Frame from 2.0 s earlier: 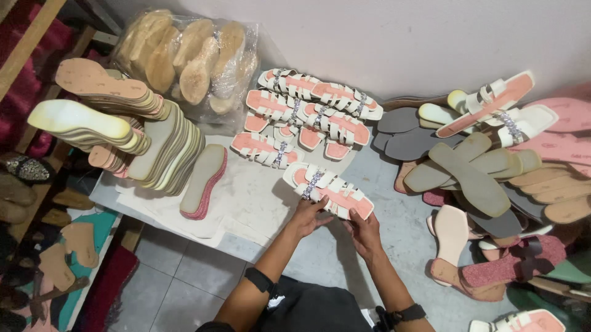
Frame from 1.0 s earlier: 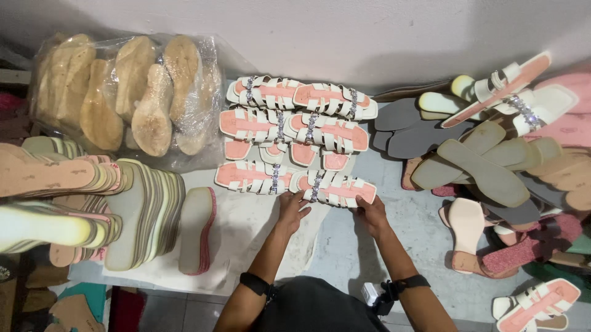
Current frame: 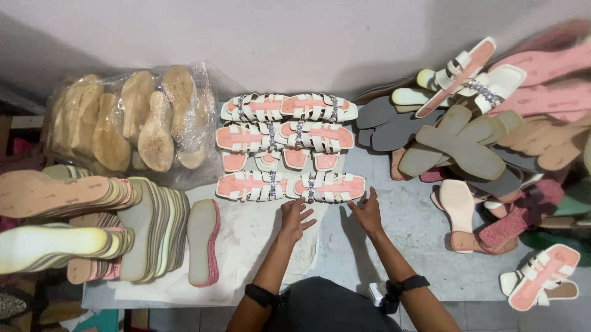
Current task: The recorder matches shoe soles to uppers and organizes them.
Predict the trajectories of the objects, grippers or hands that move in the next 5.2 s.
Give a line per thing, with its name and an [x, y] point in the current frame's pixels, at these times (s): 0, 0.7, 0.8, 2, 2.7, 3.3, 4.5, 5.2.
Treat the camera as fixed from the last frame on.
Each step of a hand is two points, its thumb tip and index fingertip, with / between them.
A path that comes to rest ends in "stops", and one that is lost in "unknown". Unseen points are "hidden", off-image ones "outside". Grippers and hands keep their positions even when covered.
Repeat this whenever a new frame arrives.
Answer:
white strappy sandal with pink insole: [456, 77] [456, 77] [456, 77] [473, 64] [447, 107] [409, 163] [401, 227] [392, 256]
white sandal with jeweled strap: [488, 90] [488, 90] [488, 90] [488, 90] [491, 82] [456, 145] [349, 154] [352, 170]
left hand: [303, 199]/[299, 201] [356, 213]/[353, 209] [364, 210]/[360, 207] [454, 90]/[446, 84] [434, 130]/[427, 125] [404, 192]/[400, 190] [359, 185]/[372, 173] [363, 190]/[374, 187]
right hand: [348, 202]/[373, 188] [397, 221]/[415, 207] [405, 218]/[423, 204] [457, 110]/[463, 100] [496, 106]/[497, 92] [502, 151]/[512, 137] [420, 212]/[409, 208] [400, 217]/[390, 217]

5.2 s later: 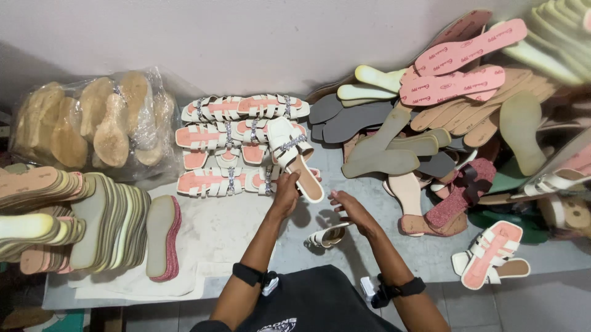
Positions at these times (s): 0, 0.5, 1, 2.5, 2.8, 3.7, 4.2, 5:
white strappy sandal with pink insole: [329, 235] [337, 237] [321, 205] [320, 211] [325, 209] [331, 213] [297, 203] [232, 199]
white sandal with jeweled strap: [294, 157] [288, 167] [292, 159] [320, 189] [325, 195] [333, 197] [300, 189] [214, 172]
left hand: [299, 172]/[311, 171] [287, 183]/[298, 180] [291, 171]/[304, 170] [314, 201]/[310, 188] [316, 209]/[310, 192] [329, 219]/[320, 188] [296, 229]/[275, 189] [201, 195]/[199, 191]
right hand: [336, 198]/[331, 200] [345, 231]/[346, 227] [338, 210]/[325, 204] [334, 205]/[341, 194] [328, 203]/[337, 175] [333, 197]/[348, 173] [297, 187]/[310, 166] [224, 195]/[225, 179]

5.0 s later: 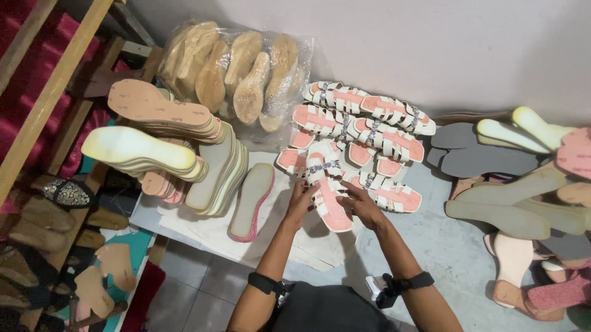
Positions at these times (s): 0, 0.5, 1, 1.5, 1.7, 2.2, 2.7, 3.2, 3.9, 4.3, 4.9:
white strappy sandal with pink insole: [330, 198] [323, 170] [323, 173] [324, 170] stops
white sandal with jeweled strap: [322, 166] [303, 163] [304, 167] [304, 162] stops
gray insole with pink printed back: [499, 218] [499, 218] [499, 218] [499, 218] [499, 218] [499, 218] [499, 218] [499, 218] [496, 247] [473, 236] [460, 233]
left hand: [317, 189]/[310, 182] [298, 163]/[297, 165] [304, 162]/[281, 161] [322, 184]/[309, 164] [328, 193]/[317, 168] [364, 208]/[358, 189] [480, 259]/[471, 239] [512, 256]/[503, 240] [528, 277]/[542, 242] [508, 266]/[500, 241] [505, 258]/[488, 236]
right hand: [339, 198]/[340, 181] [347, 170]/[355, 159] [342, 172]/[358, 163] [343, 183]/[360, 168] [355, 191]/[373, 173] [409, 230]/[422, 213] [506, 270]/[515, 256] [549, 255]/[567, 252] [551, 260]/[547, 258] [563, 252]/[553, 248] [569, 232]/[566, 238]

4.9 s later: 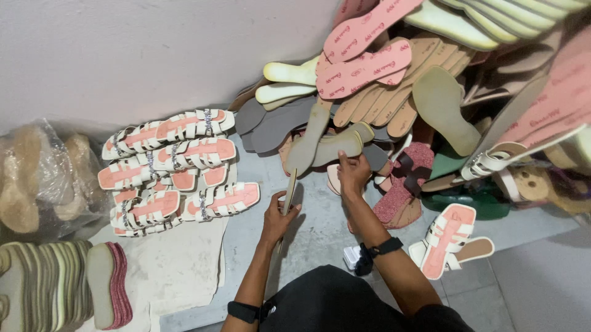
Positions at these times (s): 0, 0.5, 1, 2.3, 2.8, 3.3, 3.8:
gray insole with pink printed back: [290, 196] [281, 204] [279, 202] [275, 210] [272, 211] [287, 215] [296, 197]
small bunch of gray and pink insoles: [338, 147] [337, 160] [294, 187] [277, 208] [274, 208] [288, 216] [295, 197]
gray insole with pink printed back: [307, 140] [307, 140] [307, 140] [308, 149] [297, 166] [291, 218] [296, 202]
left hand: [299, 207]/[287, 194] [288, 200]/[285, 198] [257, 190]/[285, 184] [291, 207]/[285, 202] [270, 198]/[285, 203] [300, 220]/[305, 206] [302, 213]/[279, 188]
right hand: [340, 152]/[346, 157] [340, 166]/[348, 162] [313, 213]/[302, 203] [304, 180]/[305, 169] [318, 185]/[318, 177] [312, 198]/[305, 191] [303, 208]/[302, 188]

